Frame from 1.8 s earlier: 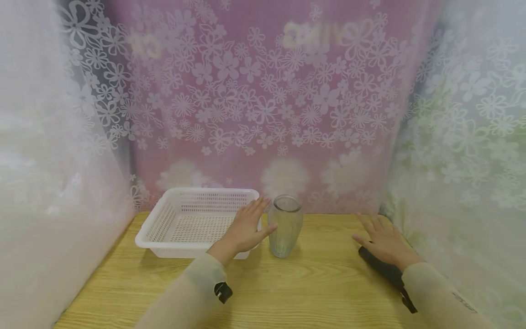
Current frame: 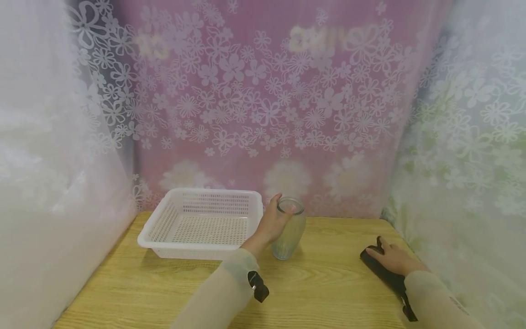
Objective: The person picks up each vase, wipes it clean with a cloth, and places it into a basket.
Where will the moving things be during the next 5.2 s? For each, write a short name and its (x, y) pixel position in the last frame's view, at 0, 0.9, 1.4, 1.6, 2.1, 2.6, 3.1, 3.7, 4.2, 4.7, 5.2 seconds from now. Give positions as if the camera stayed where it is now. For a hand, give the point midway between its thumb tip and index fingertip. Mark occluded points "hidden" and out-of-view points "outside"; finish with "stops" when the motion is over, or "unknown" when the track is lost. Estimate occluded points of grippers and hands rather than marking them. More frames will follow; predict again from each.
dark gray cloth: (382, 267) (387, 269) (388, 271) (388, 269) (383, 258) (366, 242) (347, 229) (323, 214) (309, 210) (306, 207) (307, 212)
right hand: (379, 243) (384, 254) (383, 251) (382, 246) (377, 234) (366, 216) (351, 205) (331, 197) (317, 199) stops

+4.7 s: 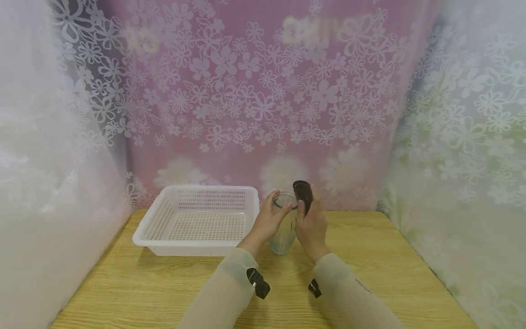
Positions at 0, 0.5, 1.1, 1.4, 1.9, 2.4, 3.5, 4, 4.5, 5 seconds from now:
dark gray cloth: (302, 202) (303, 207) (303, 216) (303, 221) (301, 229) (301, 237) (307, 243) (312, 232) (314, 221) (315, 212)
right hand: (311, 194) (314, 193) (314, 197) (314, 201) (314, 205) (309, 210) (309, 217) (318, 204) (323, 193) (325, 185)

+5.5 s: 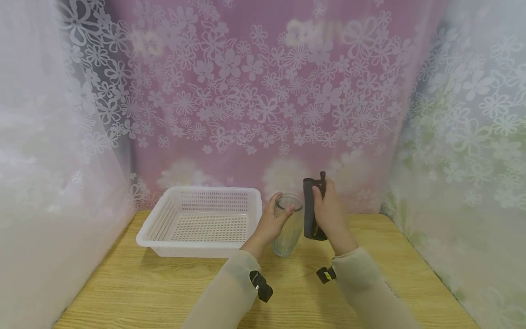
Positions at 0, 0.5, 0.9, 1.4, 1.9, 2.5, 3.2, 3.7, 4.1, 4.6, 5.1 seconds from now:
dark gray cloth: (312, 209) (305, 209) (304, 212) (305, 214) (306, 219) (306, 225) (304, 238) (304, 242) (304, 244) (304, 247) (307, 248)
right hand: (324, 180) (315, 185) (317, 188) (319, 191) (319, 194) (320, 199) (313, 213) (313, 216) (311, 217) (310, 221) (313, 222)

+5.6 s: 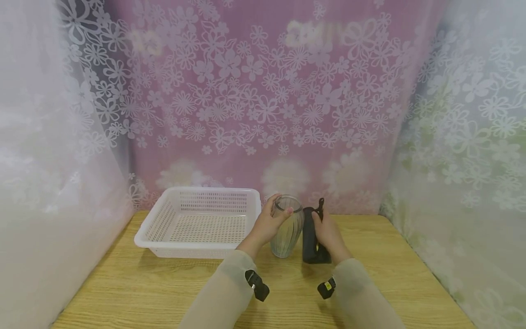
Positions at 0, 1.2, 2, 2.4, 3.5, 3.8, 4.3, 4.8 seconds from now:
dark gray cloth: (313, 237) (307, 214) (303, 215) (304, 217) (304, 229) (302, 235) (300, 243) (299, 249)
right hand: (323, 208) (321, 189) (316, 195) (319, 197) (321, 205) (318, 211) (314, 219) (312, 221)

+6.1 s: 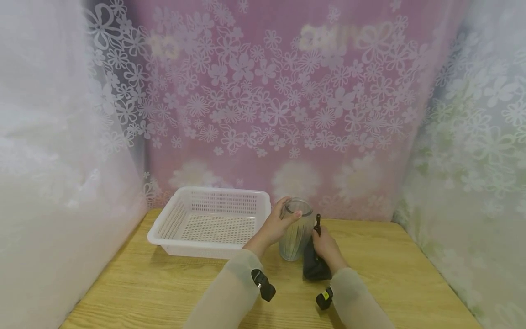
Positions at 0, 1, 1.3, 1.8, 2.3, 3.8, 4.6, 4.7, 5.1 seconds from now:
dark gray cloth: (314, 257) (324, 243) (327, 239) (328, 238) (329, 234) (312, 218) (313, 221) stops
right hand: (322, 228) (334, 214) (339, 211) (342, 209) (344, 206) (324, 200) stops

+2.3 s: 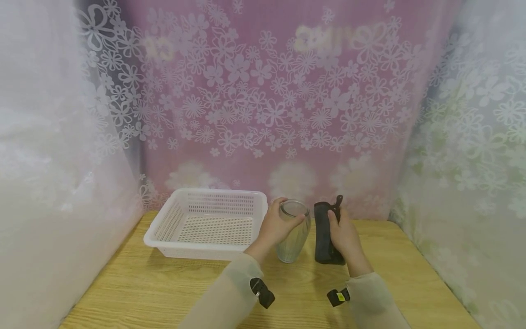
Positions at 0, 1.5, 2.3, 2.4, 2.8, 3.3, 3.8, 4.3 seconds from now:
dark gray cloth: (326, 234) (309, 218) (309, 221) (309, 222) (310, 225) (311, 229) (311, 235) (309, 243)
right hand: (340, 206) (321, 200) (324, 198) (325, 198) (324, 200) (325, 201) (321, 210) (319, 215)

